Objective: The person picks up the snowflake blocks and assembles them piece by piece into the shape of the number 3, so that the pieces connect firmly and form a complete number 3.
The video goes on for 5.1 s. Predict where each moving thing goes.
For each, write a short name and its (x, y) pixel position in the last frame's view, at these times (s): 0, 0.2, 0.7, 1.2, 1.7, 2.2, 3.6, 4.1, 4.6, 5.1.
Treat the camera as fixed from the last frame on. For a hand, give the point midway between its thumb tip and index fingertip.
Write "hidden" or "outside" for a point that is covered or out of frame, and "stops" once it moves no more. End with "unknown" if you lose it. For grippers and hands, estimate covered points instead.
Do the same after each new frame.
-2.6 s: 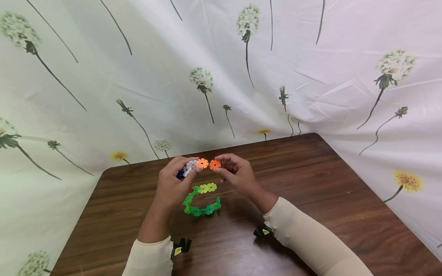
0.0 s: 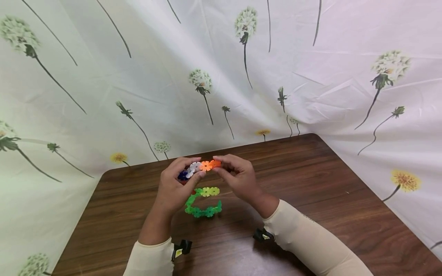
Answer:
right hand: (205, 165) (206, 163) (210, 159) (220, 154) (225, 154) (226, 157) (222, 165) (220, 166) stops

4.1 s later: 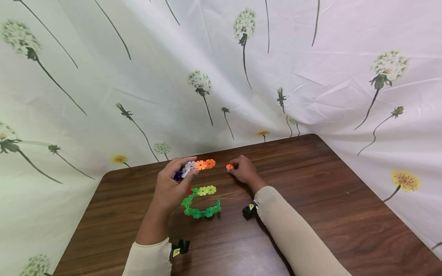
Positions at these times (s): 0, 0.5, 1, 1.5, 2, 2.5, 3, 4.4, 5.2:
orange snowflake block: (230, 166) (231, 168) (229, 170) (227, 167) (215, 175) (213, 176) (216, 167) stops
right hand: (220, 166) (221, 168) (219, 169) (218, 167) (210, 175) (208, 178) (210, 168) (208, 163) (206, 165)

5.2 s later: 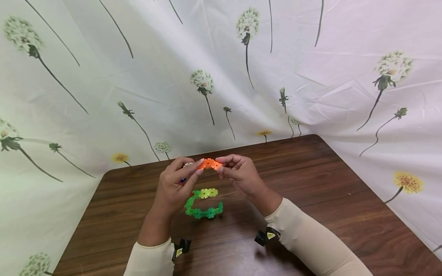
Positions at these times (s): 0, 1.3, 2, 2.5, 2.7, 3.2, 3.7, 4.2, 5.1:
multicolored snowflake block assembly: (197, 194) (198, 196) (196, 191) (194, 191) (194, 191) (194, 192) (196, 193) (206, 193) (222, 188)
orange snowflake block: (209, 163) (210, 160) (210, 161) (209, 163) (208, 163) (209, 165) (207, 162) (217, 160) (235, 155)
orange snowflake block: (217, 166) (219, 162) (217, 162) (216, 164) (215, 166) (215, 171) (213, 167) (222, 165) (240, 161)
left hand: (193, 167) (193, 162) (186, 164) (180, 167) (180, 169) (180, 169) (179, 170) (185, 171) (204, 183)
right hand: (208, 164) (209, 162) (209, 162) (207, 164) (209, 166) (204, 185) (204, 190) (214, 188) (230, 187)

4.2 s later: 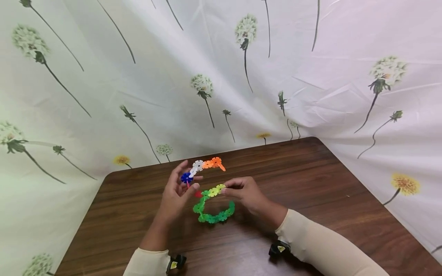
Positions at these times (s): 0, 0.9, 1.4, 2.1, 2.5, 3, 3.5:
multicolored snowflake block assembly: (206, 194) (222, 190) stops
orange snowflake block: (216, 162) (234, 157) (235, 160) (234, 165) (233, 168) stops
orange snowflake block: (222, 167) (239, 163) (240, 166) (238, 169) (236, 172) stops
left hand: (185, 172) (204, 185) (206, 186) (202, 188) (202, 190) stops
right hand: (213, 189) (229, 189) stops

